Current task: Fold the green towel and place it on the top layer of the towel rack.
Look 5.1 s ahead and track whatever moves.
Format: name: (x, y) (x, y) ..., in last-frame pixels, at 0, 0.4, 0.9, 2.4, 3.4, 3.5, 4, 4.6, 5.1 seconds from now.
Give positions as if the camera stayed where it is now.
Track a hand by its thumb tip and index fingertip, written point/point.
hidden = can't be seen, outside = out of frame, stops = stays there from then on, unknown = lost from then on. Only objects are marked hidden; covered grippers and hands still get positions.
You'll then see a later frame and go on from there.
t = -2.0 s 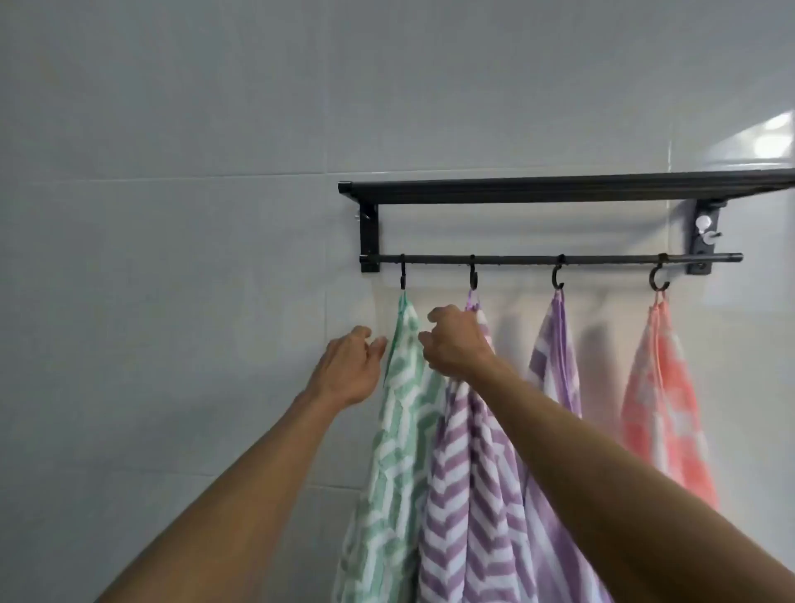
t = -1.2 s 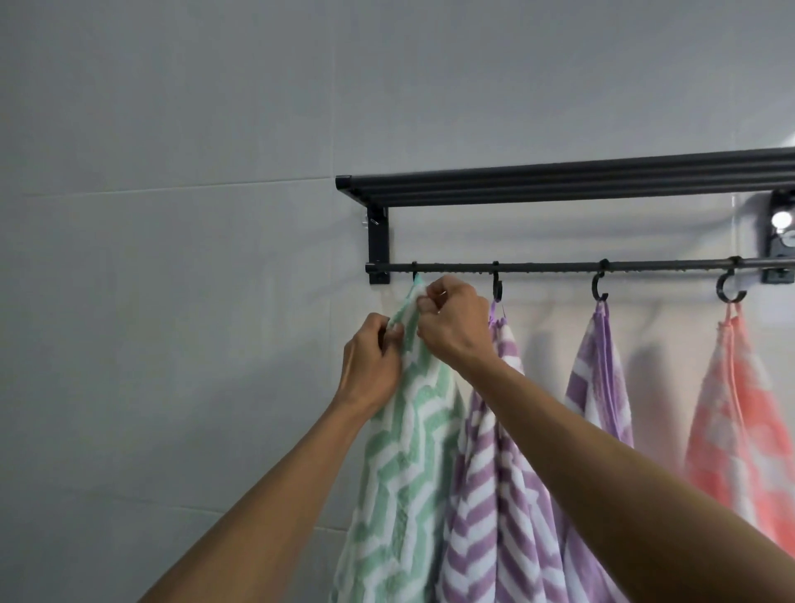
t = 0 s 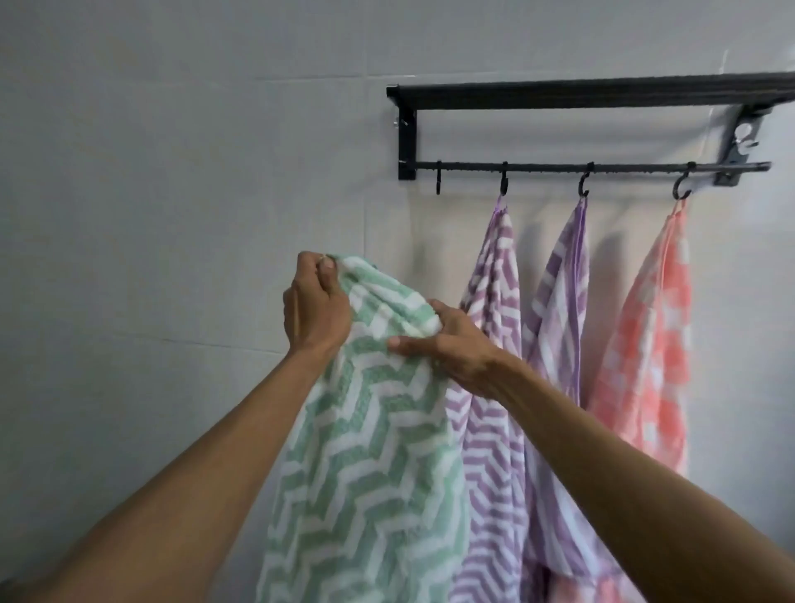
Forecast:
green and white chevron towel: (370, 441) (469, 500) (669, 522) (653, 546) (671, 541) (641, 521) (656, 514) (625, 536) (605, 514)
left hand: (320, 257)/(326, 273) (386, 269)/(386, 288) (530, 274)/(515, 287) (628, 461)/(618, 408) (609, 321)/(620, 326) (575, 310)/(585, 317) (609, 332)/(598, 327) (655, 396)/(598, 343) (557, 305)/(534, 324)
right hand: (386, 346)/(394, 322) (512, 360)/(484, 346) (731, 422)/(702, 411) (676, 409)/(652, 378) (646, 357)/(640, 343) (652, 396)/(647, 384) (622, 325)/(614, 336) (618, 340)/(617, 364) (675, 438)/(668, 440)

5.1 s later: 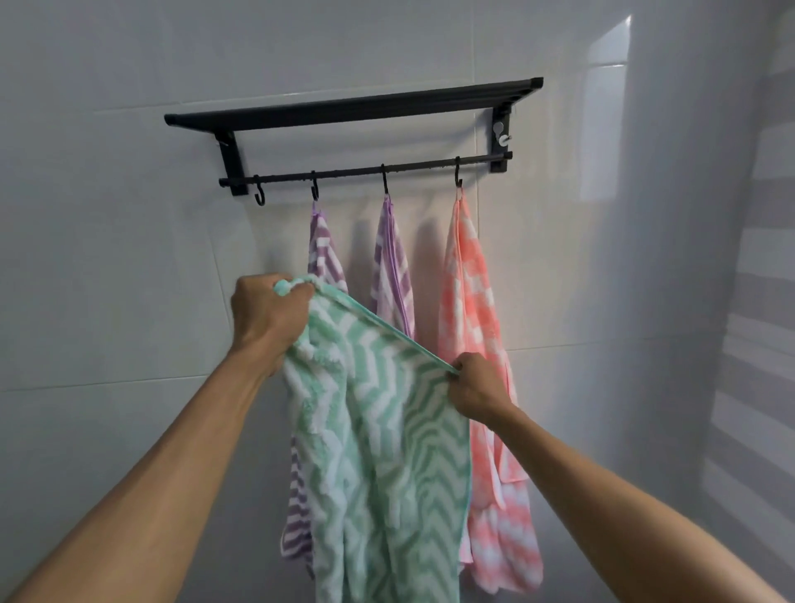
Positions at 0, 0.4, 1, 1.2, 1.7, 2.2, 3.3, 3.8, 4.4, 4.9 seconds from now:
green and white chevron towel: (383, 448) (411, 473) (397, 447) (377, 450) (386, 458) (421, 439) (370, 449) (366, 449) (377, 436) (373, 439)
left hand: (309, 287)/(297, 305) (387, 361)/(380, 349) (288, 324)/(285, 332) (302, 328)/(285, 320) (332, 317)/(327, 328) (355, 306)/(371, 302) (236, 312)/(253, 309) (228, 322)/(240, 323) (247, 316)/(242, 322) (248, 299)/(246, 302)
right hand: (452, 378)/(450, 381) (372, 329)/(391, 345) (463, 339)/(455, 350) (452, 310)/(440, 300) (383, 316)/(397, 328) (369, 294)/(382, 312) (468, 412)/(503, 393) (454, 338)/(484, 332) (482, 314)/(489, 306) (489, 338)/(513, 321)

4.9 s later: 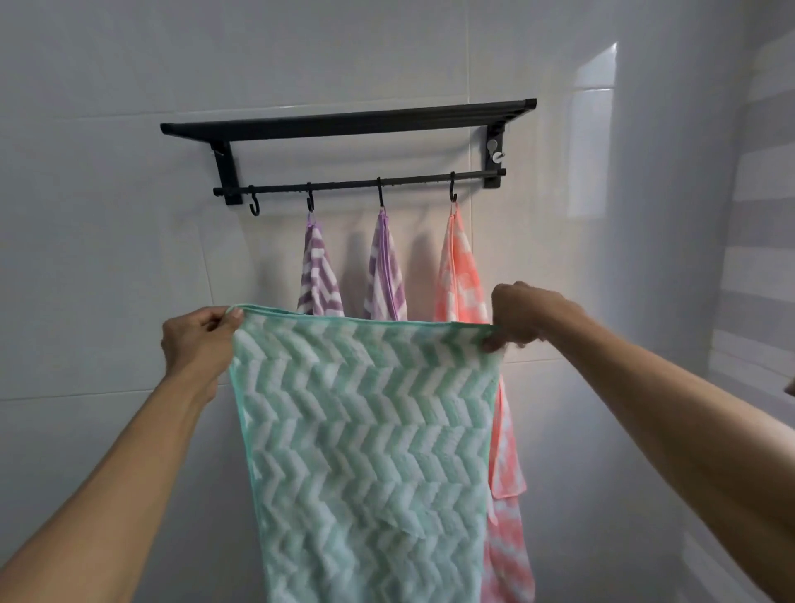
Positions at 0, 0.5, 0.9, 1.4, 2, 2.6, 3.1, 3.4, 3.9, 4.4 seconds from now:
green and white chevron towel: (366, 454) (347, 454) (357, 441) (360, 449) (363, 485) (392, 489) (385, 520) (376, 535) (371, 519) (375, 511)
left hand: (240, 310)/(238, 312) (235, 303)/(227, 313) (225, 290)/(215, 308) (227, 300)/(219, 319) (255, 391)/(265, 398) (296, 427)/(301, 428) (275, 420)/(282, 423) (282, 443)/(282, 448) (284, 432)/(282, 429) (280, 426)/(282, 423)
right hand: (483, 352)/(507, 335) (483, 329)/(480, 330) (481, 284)/(480, 303) (462, 293)/(471, 315) (456, 343)/(457, 361) (468, 392)/(452, 409) (476, 393)/(471, 404) (470, 409)/(464, 421) (467, 395)/(459, 402) (472, 378)/(462, 394)

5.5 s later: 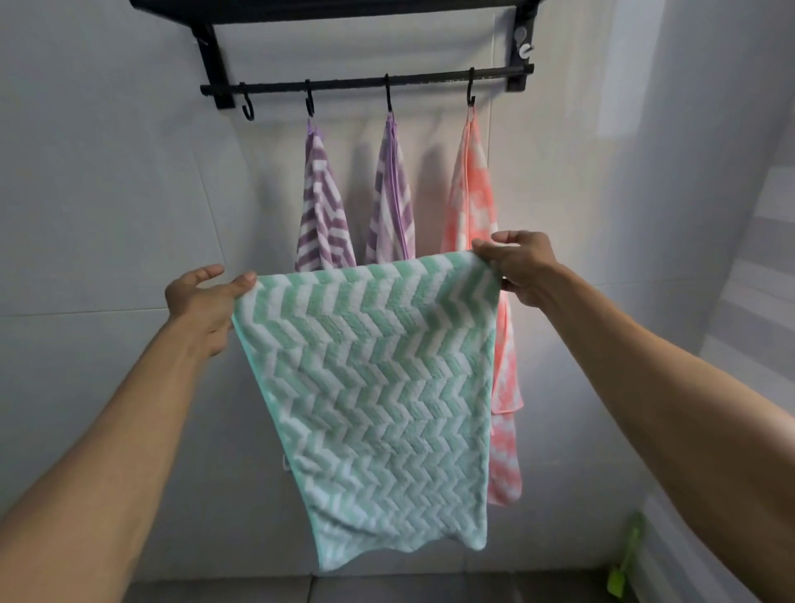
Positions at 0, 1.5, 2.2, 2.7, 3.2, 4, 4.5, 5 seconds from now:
green and white chevron towel: (383, 404) (383, 405) (387, 438) (379, 407) (375, 399) (348, 366) (356, 419) (366, 417)
left hand: (259, 275)/(226, 266) (278, 344)/(276, 348) (281, 359)/(284, 357) (270, 318)/(236, 305) (263, 297)/(235, 294) (236, 271)/(227, 266) (261, 340)/(259, 354) (268, 384)/(276, 381)
right hand: (470, 241)/(490, 240) (465, 364)/(462, 356) (466, 351)/(454, 352) (470, 306)/(466, 321) (458, 277)/(472, 278) (461, 275)/(462, 272) (448, 330)/(436, 349) (455, 354)/(438, 364)

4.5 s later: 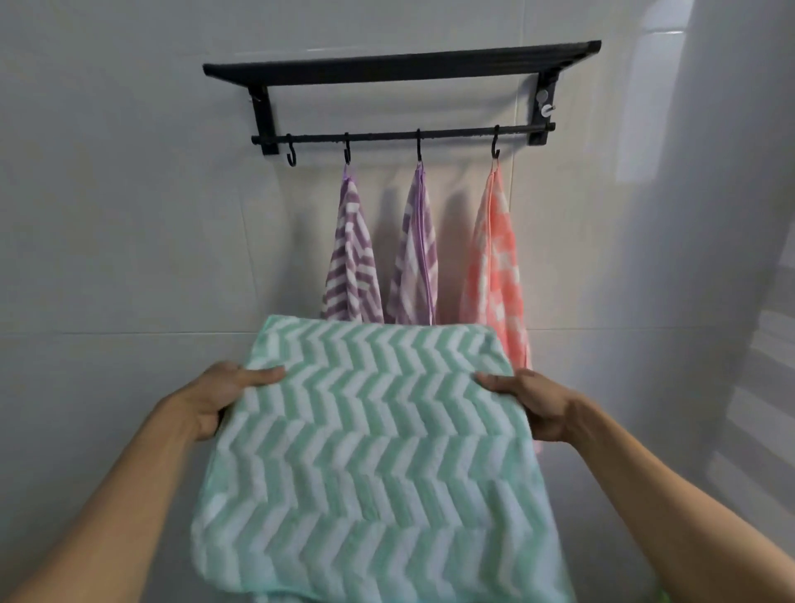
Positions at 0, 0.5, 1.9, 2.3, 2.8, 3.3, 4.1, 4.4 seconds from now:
green and white chevron towel: (379, 454) (389, 452) (374, 405) (361, 417) (323, 406) (335, 351) (330, 262) (297, 110)
left hand: (294, 371)/(288, 384) (299, 414)/(303, 411) (243, 355)/(264, 382) (254, 382)/(257, 395) (221, 341)/(227, 356) (175, 281)/(191, 310) (118, 159)/(136, 238) outside/(79, 64)
right hand: (472, 369)/(458, 387) (478, 393)/(459, 403) (481, 363)/(471, 365) (478, 369)/(460, 367) (393, 423)/(394, 411) (434, 330)/(435, 346) (473, 192)/(482, 251) (405, 8)/(428, 75)

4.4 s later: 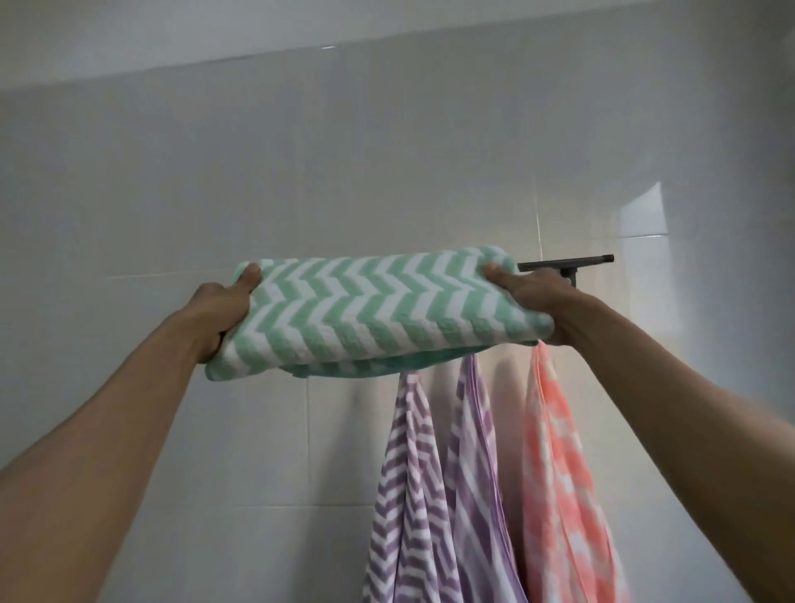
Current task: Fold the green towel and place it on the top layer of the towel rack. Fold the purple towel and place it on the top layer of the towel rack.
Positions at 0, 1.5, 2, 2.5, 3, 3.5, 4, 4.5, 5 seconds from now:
green and white chevron towel: (379, 311) (358, 258) stops
purple and white chevron towel: (412, 510) (412, 510) (412, 510) (412, 510) (412, 510) (412, 510) (412, 510) (402, 434) (397, 413)
left hand: (258, 260)/(239, 298) (286, 274)/(287, 268) (283, 267)/(287, 268) (273, 239)/(284, 269) (253, 214)/(253, 239) (302, 249)/(304, 264) (379, 392)/(380, 399) (402, 371)/(403, 375) (388, 347)/(391, 357)
right hand: (480, 264)/(494, 297) (439, 246)/(437, 255) (448, 253)/(444, 257) (444, 235)/(445, 249) (439, 222)/(441, 244) (442, 285)/(440, 280) (456, 394)/(445, 395) (416, 367)/(421, 362) (421, 336)/(421, 343)

